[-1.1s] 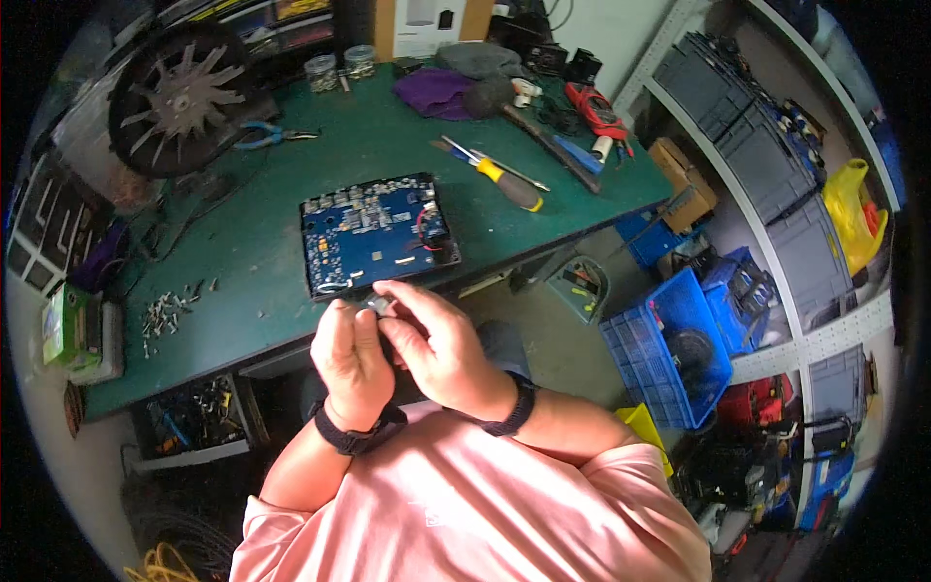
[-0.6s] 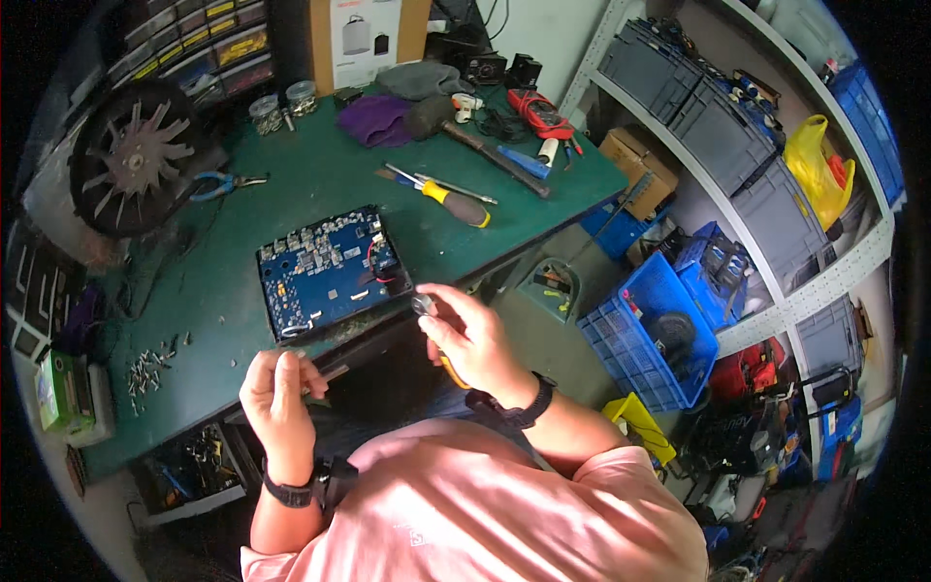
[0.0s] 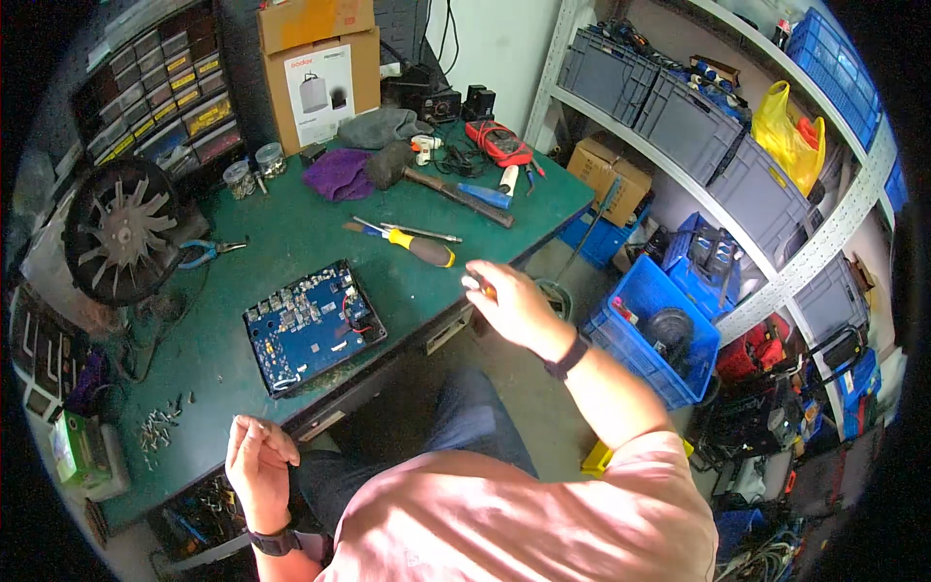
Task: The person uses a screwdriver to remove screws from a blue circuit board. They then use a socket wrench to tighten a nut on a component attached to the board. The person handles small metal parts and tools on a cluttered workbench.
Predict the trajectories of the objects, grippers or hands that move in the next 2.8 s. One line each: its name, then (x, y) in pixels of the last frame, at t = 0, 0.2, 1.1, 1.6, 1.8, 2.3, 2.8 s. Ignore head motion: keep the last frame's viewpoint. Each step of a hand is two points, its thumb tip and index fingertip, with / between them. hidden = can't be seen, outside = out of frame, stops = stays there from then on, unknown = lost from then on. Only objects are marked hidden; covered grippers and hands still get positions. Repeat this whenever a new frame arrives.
yellow-handled ratchet wrench: (484, 288) (463, 248) (444, 226) stops
left hand: (250, 423)/(261, 432) (237, 423)/(255, 442) (219, 309)/(228, 328) (241, 292)/(244, 302) (240, 284)/(247, 289) (277, 303)/(272, 305) (288, 282)/(290, 286)
right hand: (471, 293)/(471, 266) (455, 251)/(455, 235) (432, 200)/(436, 192) (457, 170)/(459, 170) (458, 174)/(461, 175) (457, 144)/(458, 141) (489, 218)/(481, 202)

